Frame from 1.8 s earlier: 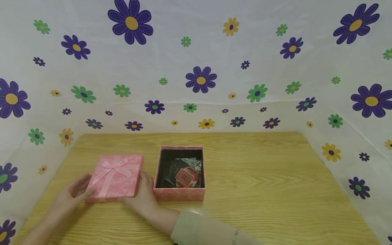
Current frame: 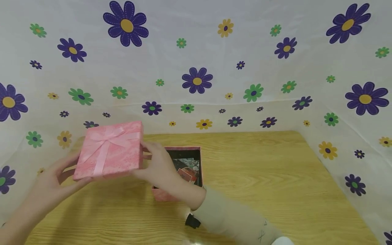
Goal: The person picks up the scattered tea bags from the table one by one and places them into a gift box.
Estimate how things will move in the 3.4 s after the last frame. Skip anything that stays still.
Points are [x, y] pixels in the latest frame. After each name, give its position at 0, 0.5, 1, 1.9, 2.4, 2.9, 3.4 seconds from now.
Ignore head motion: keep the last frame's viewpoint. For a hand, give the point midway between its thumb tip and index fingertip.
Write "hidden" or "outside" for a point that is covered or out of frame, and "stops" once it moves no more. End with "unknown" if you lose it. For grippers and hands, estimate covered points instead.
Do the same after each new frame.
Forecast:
pink gift box lid with bow: [110, 150] [142, 147] [163, 152] [177, 164] [177, 166] stops
left hand: [95, 162] [127, 158] [147, 161] [159, 174] [160, 172] stops
right hand: [136, 155] [166, 151] [186, 156] [201, 172] [201, 170] [198, 172] [198, 173]

